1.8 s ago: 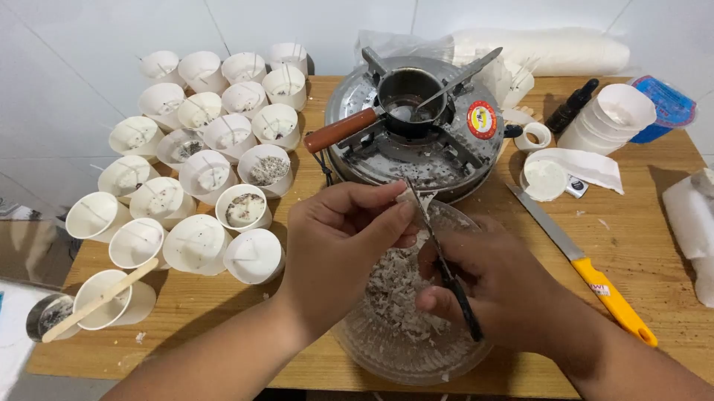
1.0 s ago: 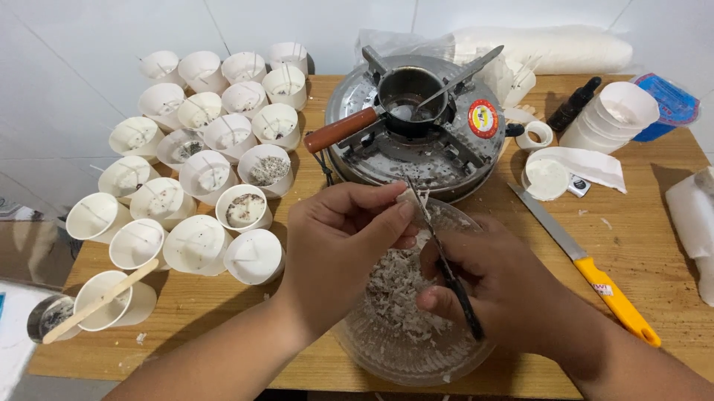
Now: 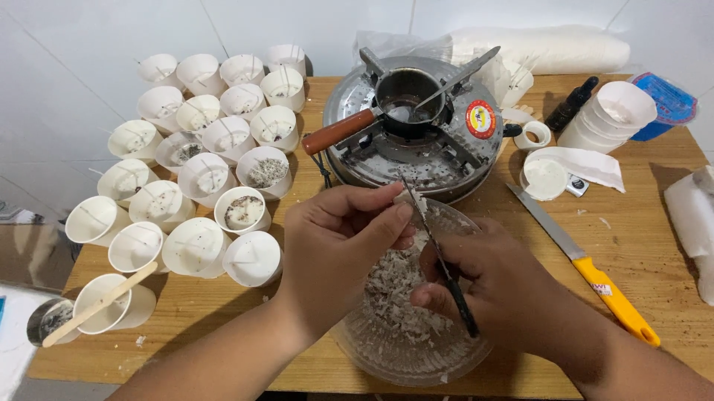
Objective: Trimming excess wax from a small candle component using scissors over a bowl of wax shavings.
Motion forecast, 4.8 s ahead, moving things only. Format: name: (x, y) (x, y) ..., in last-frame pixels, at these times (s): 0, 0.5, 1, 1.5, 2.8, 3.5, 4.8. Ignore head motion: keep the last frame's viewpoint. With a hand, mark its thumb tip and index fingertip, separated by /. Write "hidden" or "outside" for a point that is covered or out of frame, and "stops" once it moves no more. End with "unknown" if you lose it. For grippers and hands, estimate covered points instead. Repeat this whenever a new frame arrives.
black-handled scissors: (440, 258) (441, 264) (440, 255) (440, 255) (441, 263) (439, 262) (481, 265)
small white wax piece: (403, 197) (404, 200) (402, 199) (405, 199) (406, 200) (407, 200) (392, 211)
left hand: (402, 211)/(401, 194) (402, 211)/(402, 194) (403, 211)/(400, 196) (406, 213)/(403, 199) (406, 211)/(403, 194) (408, 214)/(405, 198) (377, 209)/(398, 180)
right hand: (410, 296)/(444, 285) (415, 304)/(440, 286) (413, 294)/(441, 286) (413, 296)/(441, 284) (417, 305)/(437, 287) (407, 308)/(437, 289) (438, 310)/(448, 281)

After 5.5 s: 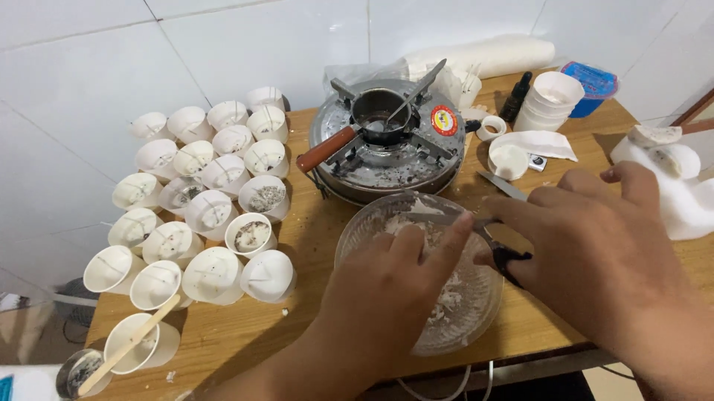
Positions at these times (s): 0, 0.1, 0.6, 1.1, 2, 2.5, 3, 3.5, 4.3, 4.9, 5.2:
black-handled scissors: (482, 228) (483, 226) (511, 232) (500, 237) (558, 229) (510, 251) (454, 269) (462, 246) (479, 237) (441, 281) (481, 225)
small white wax piece: hidden hidden hidden hidden hidden (374, 233) hidden hidden hidden hidden (356, 322)
left hand: (422, 267)/(466, 218) (411, 266)/(461, 214) (397, 271)/(440, 216) (406, 277)/(471, 220) (444, 269)/(426, 179) (360, 201)/(407, 201) (370, 271)/(417, 203) (367, 289)/(408, 215) (382, 313)/(410, 216) (347, 321)/(416, 209) (349, 333)/(434, 217)
right hand: (488, 251)/(492, 207) (484, 252)/(491, 207) (522, 262)/(524, 215) (503, 273)/(511, 234) (535, 273)/(560, 225) (494, 283)/(505, 262) (448, 282)/(459, 272) (461, 263)/(476, 258) (470, 262)/(485, 255) (445, 293)/(464, 287) (473, 245)/(491, 236)

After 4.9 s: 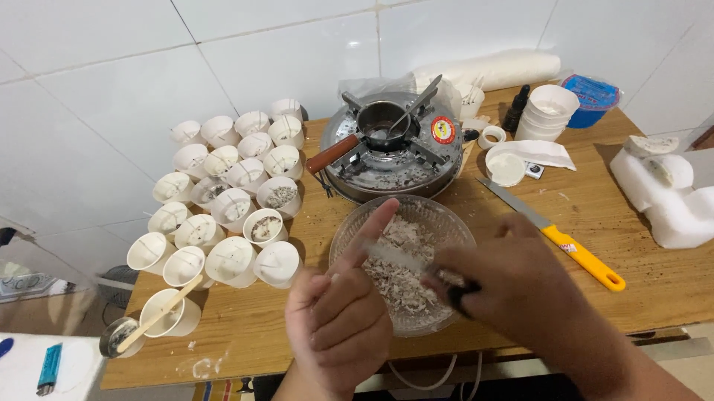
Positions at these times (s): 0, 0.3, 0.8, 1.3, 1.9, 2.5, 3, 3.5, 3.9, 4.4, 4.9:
black-handled scissors: (424, 271) (461, 222) (451, 227) (434, 256) (440, 240) (449, 229) (475, 239) (465, 256) (455, 275) (461, 267) (457, 260)
small white wax piece: hidden (333, 289) (337, 293) (337, 304) (346, 297) (354, 298) hidden hidden hidden hidden hidden
left hand: (326, 287)/(394, 203) (325, 296)/(406, 208) (329, 301)/(411, 206) (325, 315)/(412, 208) (341, 313)/(405, 203) (365, 316)/(404, 207) (361, 273)/(411, 220) (319, 262)/(408, 240) (344, 285)/(406, 243) (348, 301)/(409, 260) (355, 296)/(416, 272)
right hand: (427, 281)/(444, 278) (454, 240)/(470, 232) (445, 242)/(464, 248) (427, 265)/(438, 259) (432, 258)/(441, 250) (436, 248)/(456, 244) (458, 261)/(477, 258) (455, 280)/(472, 272) (446, 300)/(455, 280) (452, 303)/(460, 276) (448, 289)/(462, 269)

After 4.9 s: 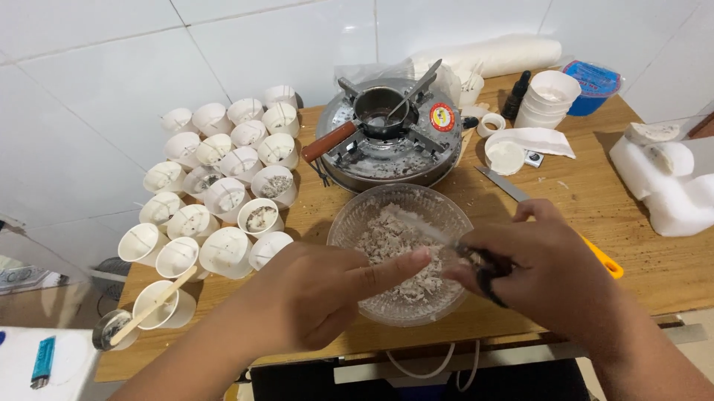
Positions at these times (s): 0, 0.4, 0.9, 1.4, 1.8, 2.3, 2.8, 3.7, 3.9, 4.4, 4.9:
black-handled scissors: (457, 248) (464, 243) (457, 244) (465, 231) (465, 204) (437, 158) (416, 190) (406, 205) (406, 206) (408, 211) (409, 212)
small white wax piece: hidden hidden hidden hidden hidden hidden (332, 171) (361, 181) (367, 185) stops
left hand: (354, 285)/(417, 260) (343, 272)/(409, 235) (361, 286)/(412, 234) (376, 278)/(416, 191) (373, 294)/(435, 234) (357, 227)/(399, 167) (327, 164)/(337, 137) (357, 191)/(355, 168) (362, 194)/(359, 174) (368, 199)/(364, 180) (370, 197)/(364, 183)
right hand: (448, 278)/(462, 257) (451, 272)/(481, 264) (440, 268)/(459, 253) (443, 255)/(472, 254) (428, 244)/(438, 243) (411, 189)/(420, 192) (404, 212)/(396, 171) (395, 235)/(401, 200) (394, 232)/(403, 208) (396, 235)/(408, 218) (400, 229)/(411, 217)

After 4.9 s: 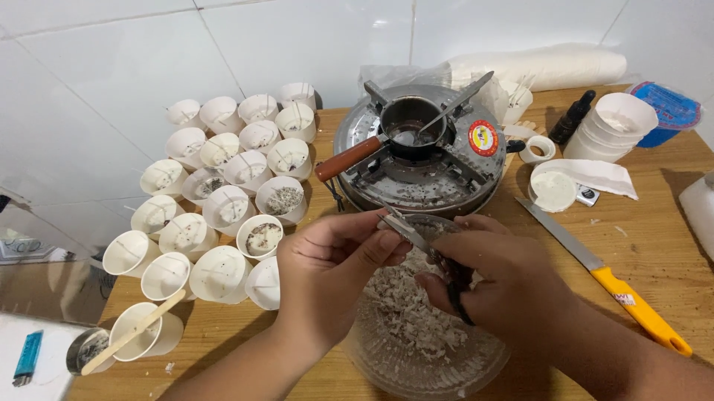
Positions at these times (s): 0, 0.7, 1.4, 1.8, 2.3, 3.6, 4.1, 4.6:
black-handled scissors: (435, 258) (434, 258) (435, 257) (434, 259) (434, 262) (434, 253) (442, 245) (442, 248)
small white wax piece: (394, 226) (391, 226) (392, 227) (395, 229) (396, 229) (387, 224) (377, 217) (378, 211)
left hand: (391, 240)/(385, 220) (390, 243)/(380, 227) (392, 244)/(382, 227) (394, 243)/(380, 233) (392, 242)/(384, 234) (385, 238)/(375, 213) (386, 237)/(363, 205) (374, 229)/(372, 191)
right hand: (423, 277)/(437, 264) (417, 281)/(439, 270) (417, 278)/(450, 278) (412, 291)/(428, 269) (409, 297)/(417, 259) (419, 272)/(431, 253) (416, 277)/(445, 259) (414, 280)/(438, 258)

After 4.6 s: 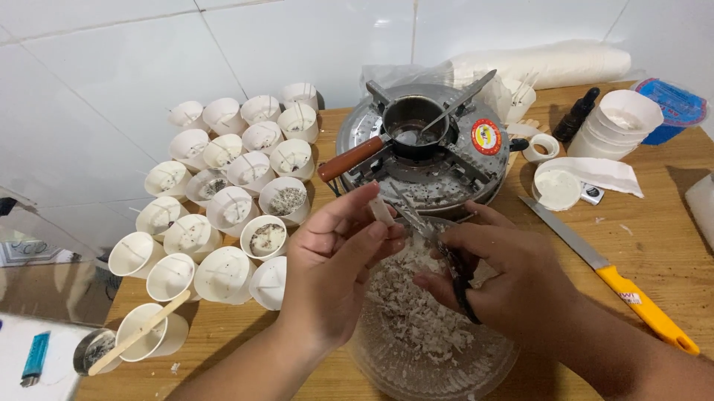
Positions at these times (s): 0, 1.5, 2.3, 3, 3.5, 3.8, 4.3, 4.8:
black-handled scissors: (445, 247) (442, 263) stops
small white wax piece: (380, 211) (397, 222) stops
left hand: (377, 228)/(374, 191) (392, 235)/(390, 213) (395, 238)/(389, 215) (392, 235)/(388, 216) (391, 235)/(389, 218) (395, 238)/(391, 220) stops
right hand: (417, 279)/(441, 257) (417, 295)/(448, 288) (414, 305)/(453, 297) (417, 311)/(442, 292) (420, 307)/(450, 293) (417, 315)/(449, 296) (417, 306)/(449, 289) (416, 314)/(449, 293)

